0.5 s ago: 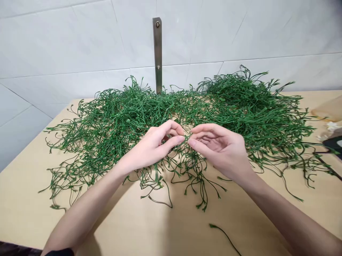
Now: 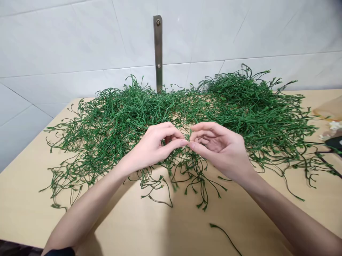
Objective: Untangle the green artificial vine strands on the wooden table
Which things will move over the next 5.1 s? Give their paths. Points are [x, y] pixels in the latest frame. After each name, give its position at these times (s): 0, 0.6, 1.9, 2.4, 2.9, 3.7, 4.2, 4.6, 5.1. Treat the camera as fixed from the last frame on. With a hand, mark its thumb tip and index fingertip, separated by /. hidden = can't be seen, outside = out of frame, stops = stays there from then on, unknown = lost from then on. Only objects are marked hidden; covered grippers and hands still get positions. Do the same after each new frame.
tangled bunch of green vine strands: [185, 145] [184, 147] [183, 154] [185, 156] [186, 157] [187, 142] [188, 141] [186, 143] [184, 145]
left hand: [188, 144]/[183, 147] [189, 145]/[178, 157] [194, 154]/[180, 156] [197, 160]/[181, 161] [195, 161]/[182, 162] [189, 147]/[184, 140] [189, 142]/[186, 144] [190, 147]/[183, 144] [191, 155]/[184, 143]
right hand: [190, 145]/[191, 131] [190, 149]/[189, 145] [185, 157]/[186, 166] [190, 160]/[185, 169] [195, 154]/[189, 167] [193, 143]/[194, 143] [188, 145]/[191, 135] [187, 143]/[194, 127] [187, 147]/[189, 135]

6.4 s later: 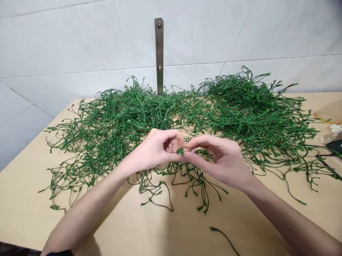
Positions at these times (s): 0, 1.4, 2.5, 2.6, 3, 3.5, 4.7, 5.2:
tangled bunch of green vine strands: [181, 151] [180, 153] [179, 154] [179, 156] [184, 150] [185, 149] [184, 151] [183, 145]
left hand: [187, 159]/[181, 151] [183, 160]/[181, 153] [184, 160]/[181, 154] [180, 160]/[181, 154] [191, 161]/[186, 145] [192, 156]/[183, 144] [186, 147]/[182, 149] [177, 138]/[185, 140]
right hand: [186, 154]/[187, 151] [185, 158]/[184, 156] [185, 157]/[183, 158] [183, 160]/[182, 159] [189, 153]/[183, 151] [190, 158]/[190, 151] [189, 150]/[182, 153] [187, 148]/[186, 152]

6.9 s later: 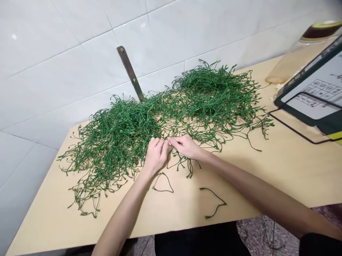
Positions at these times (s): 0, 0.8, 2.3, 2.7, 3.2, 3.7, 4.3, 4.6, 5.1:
tangled bunch of green vine strands: [167, 144] [165, 149] [147, 121] [153, 120] [151, 120] [150, 118] [152, 126] [150, 127] [149, 116]
left hand: [167, 143]/[167, 148] [166, 149]/[164, 158] [150, 112]/[153, 113] [164, 120]/[152, 119] [158, 114]/[157, 118] [153, 120]/[149, 142] [150, 121]/[145, 145] [151, 118]/[145, 140] [149, 113]/[150, 130]
right hand: [168, 140]/[179, 150] [174, 134]/[186, 141] [153, 126]/[157, 130] [163, 114]/[163, 121] [154, 113]/[169, 119] [139, 128]/[168, 137] [155, 109]/[171, 136] [154, 104]/[171, 127] [152, 116]/[156, 126]

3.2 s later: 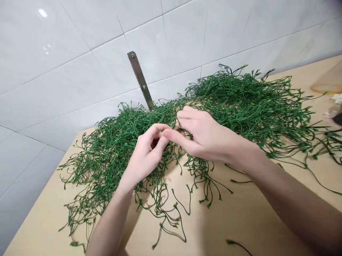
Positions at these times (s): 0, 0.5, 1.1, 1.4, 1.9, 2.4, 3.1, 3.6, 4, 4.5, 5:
tangled bunch of green vine strands: [162, 141] [162, 146] [163, 159] [160, 157] [160, 138] [170, 144] [167, 146] [158, 140] [153, 139] [155, 140] [153, 146]
left hand: [172, 134]/[170, 138] [166, 152]/[158, 177] [162, 151]/[151, 180] [162, 145]/[151, 171] [160, 136]/[159, 157] [169, 146]/[157, 167] [168, 148]/[153, 175] [158, 136]/[144, 164] [165, 142]/[159, 142] [158, 143]/[155, 148] [167, 152]/[158, 162]
right hand: [166, 133]/[186, 142] [143, 170]/[189, 182] [172, 140]/[194, 179] [170, 130]/[191, 158] [164, 141]/[168, 154] [175, 145]/[171, 154] [169, 153]/[169, 156] [162, 148]/[164, 151] [161, 146]/[167, 148] [162, 143]/[167, 145] [154, 144]/[185, 159]

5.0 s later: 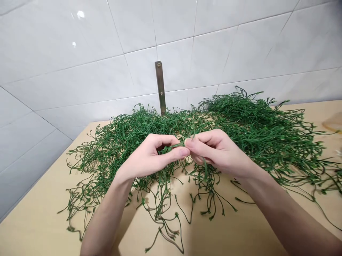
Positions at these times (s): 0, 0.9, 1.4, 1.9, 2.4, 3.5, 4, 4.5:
tangled bunch of green vine strands: [178, 146] [175, 150] [161, 136] [162, 144] [169, 145] [170, 141] [173, 141] [173, 144]
left hand: [191, 153]/[179, 161] [181, 149]/[163, 166] [180, 136]/[162, 143] [172, 123]/[166, 142] [175, 142]/[172, 143] [188, 149]/[180, 147] [185, 141]/[176, 150] [186, 142]/[173, 152]
right hand: [185, 143]/[206, 162] [203, 142]/[227, 163] [179, 158]/[188, 170] [186, 136]/[186, 150] [201, 121]/[201, 130] [187, 135]/[194, 156] [180, 144]/[188, 159] [179, 148]/[181, 159]

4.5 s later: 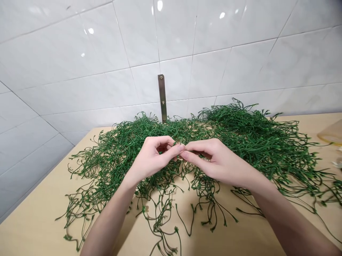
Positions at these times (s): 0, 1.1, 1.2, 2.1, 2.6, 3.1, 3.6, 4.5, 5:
tangled bunch of green vine strands: [175, 151] [169, 179] [171, 183] [167, 199] [167, 181] [172, 169] [172, 176] [234, 236] [288, 212]
left hand: [188, 149]/[175, 159] [185, 153]/[170, 179] [188, 156]/[174, 181] unknown
right hand: [181, 155]/[183, 166] [188, 154]/[210, 176] [191, 151]/[209, 175] [193, 179]/[221, 205] [193, 139]/[213, 163] [192, 183]/[201, 181] [181, 195]/[180, 188] [205, 197]/[204, 198] [246, 170]/[244, 175]

